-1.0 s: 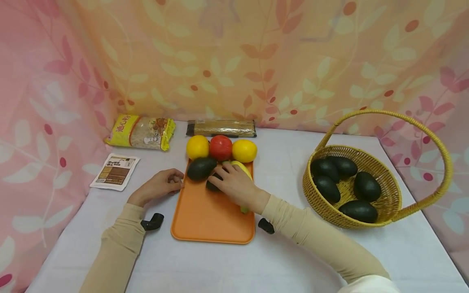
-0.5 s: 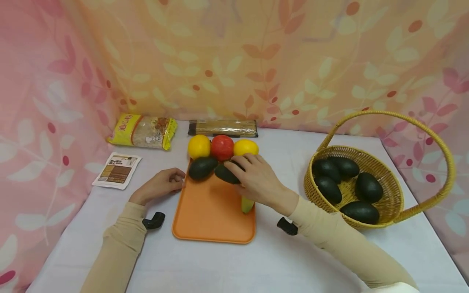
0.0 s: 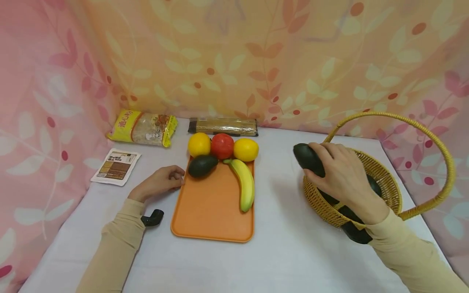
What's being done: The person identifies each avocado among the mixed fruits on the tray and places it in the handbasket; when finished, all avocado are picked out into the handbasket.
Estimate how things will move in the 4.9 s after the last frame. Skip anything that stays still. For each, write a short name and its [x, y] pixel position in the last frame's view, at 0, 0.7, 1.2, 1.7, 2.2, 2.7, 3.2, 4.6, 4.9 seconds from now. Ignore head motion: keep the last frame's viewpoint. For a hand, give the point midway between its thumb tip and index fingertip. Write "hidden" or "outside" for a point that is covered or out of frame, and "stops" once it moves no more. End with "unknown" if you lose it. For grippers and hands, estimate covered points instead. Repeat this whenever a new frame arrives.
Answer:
dark green avocado: [309, 160] [360, 184] [364, 187] [359, 190] [364, 198] [363, 199] [369, 205] stops
right hand: [308, 159] [358, 183] [362, 188] [358, 192] [365, 200] [362, 197] [346, 172] [194, 174] [196, 178]

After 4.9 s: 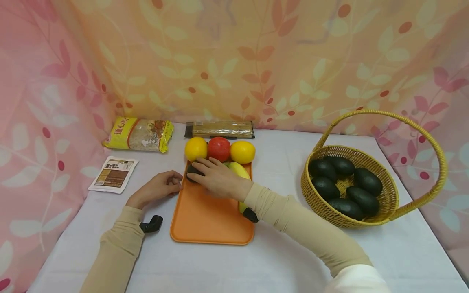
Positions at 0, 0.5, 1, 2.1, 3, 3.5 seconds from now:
dark green avocado: [198, 171] [202, 176] [205, 183] [285, 152] [348, 179] [347, 184]
right hand: [193, 182] [198, 180] [199, 183] [281, 154] [346, 180] [347, 185]

